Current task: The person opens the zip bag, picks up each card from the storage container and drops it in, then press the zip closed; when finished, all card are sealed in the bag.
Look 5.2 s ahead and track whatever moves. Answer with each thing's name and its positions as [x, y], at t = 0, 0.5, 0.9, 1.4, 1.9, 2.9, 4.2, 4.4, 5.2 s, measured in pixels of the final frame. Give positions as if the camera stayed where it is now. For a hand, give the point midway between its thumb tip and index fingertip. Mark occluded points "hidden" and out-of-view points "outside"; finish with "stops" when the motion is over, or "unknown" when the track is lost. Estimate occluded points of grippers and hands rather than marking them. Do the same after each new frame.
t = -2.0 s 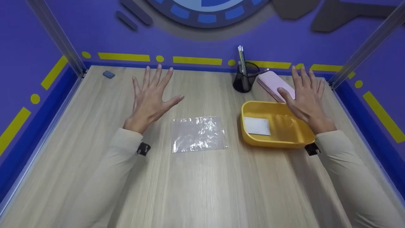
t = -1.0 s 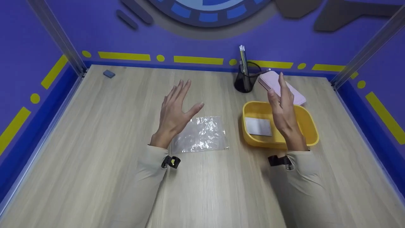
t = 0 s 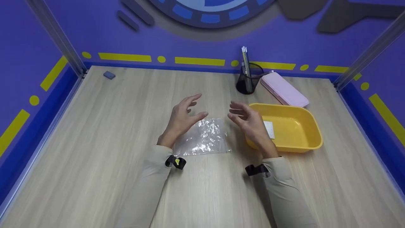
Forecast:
clear plastic zip bag: [202, 137] [202, 137] [204, 137] [201, 136] [205, 127] [199, 111] [203, 103] stops
left hand: [206, 107] [210, 124] [209, 132] [207, 130] [211, 119] [215, 114] [216, 118] stops
right hand: [232, 112] [224, 124] [226, 130] [224, 129] [220, 122] [216, 119] [219, 119] [220, 119] [223, 117]

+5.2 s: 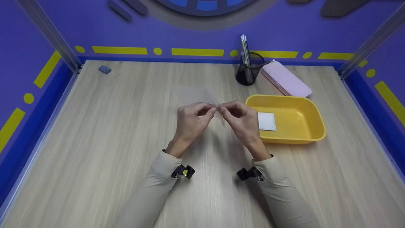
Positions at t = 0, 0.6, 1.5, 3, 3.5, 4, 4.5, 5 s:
clear plastic zip bag: [200, 99] [200, 98] [204, 98] [207, 92] [217, 98] [218, 102] [219, 100] [217, 104]
left hand: [217, 110] [218, 110] [213, 114] [214, 108] [208, 107] [205, 106] [210, 106] [208, 103]
right hand: [222, 110] [221, 110] [231, 111] [226, 111] [236, 111] [240, 110] [234, 111] [234, 109]

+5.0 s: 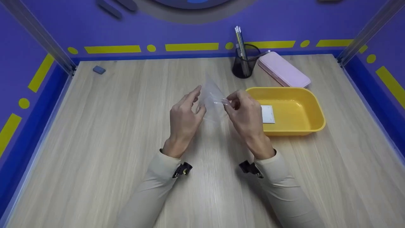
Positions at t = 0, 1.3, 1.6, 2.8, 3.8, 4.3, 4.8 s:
clear plastic zip bag: [212, 99] [208, 100] [216, 99] [212, 89] [208, 90] stops
white square card: [266, 114] [266, 114] [266, 114] [266, 114] [266, 114] [266, 114] [246, 108]
left hand: [203, 98] [196, 96] [205, 99] [199, 83] [195, 84] stops
right hand: [230, 103] [228, 105] [234, 97] [243, 84] [257, 98] [252, 111] [254, 112]

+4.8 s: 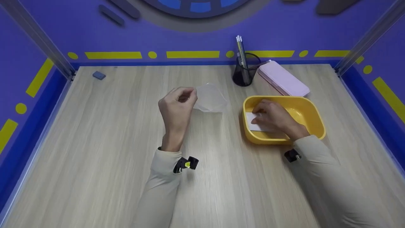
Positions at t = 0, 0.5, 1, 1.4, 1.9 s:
white square card: [258, 124] [259, 123] [259, 121] [257, 118] [248, 110]
right hand: [254, 120] [256, 117] [258, 111] [264, 102] [272, 90]

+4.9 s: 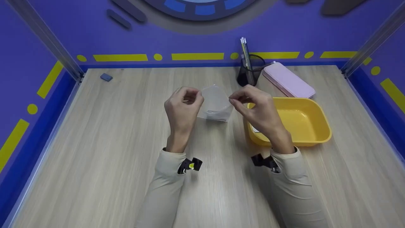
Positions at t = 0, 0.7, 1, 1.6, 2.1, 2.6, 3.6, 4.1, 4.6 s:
white square card: [256, 130] [256, 130] [256, 130] [256, 130] [256, 130] [256, 130] [264, 124] [263, 113] [251, 96]
right hand: [234, 104] [245, 99] [251, 99] [260, 106] [258, 112] [260, 123] [266, 115] [273, 101] [274, 93]

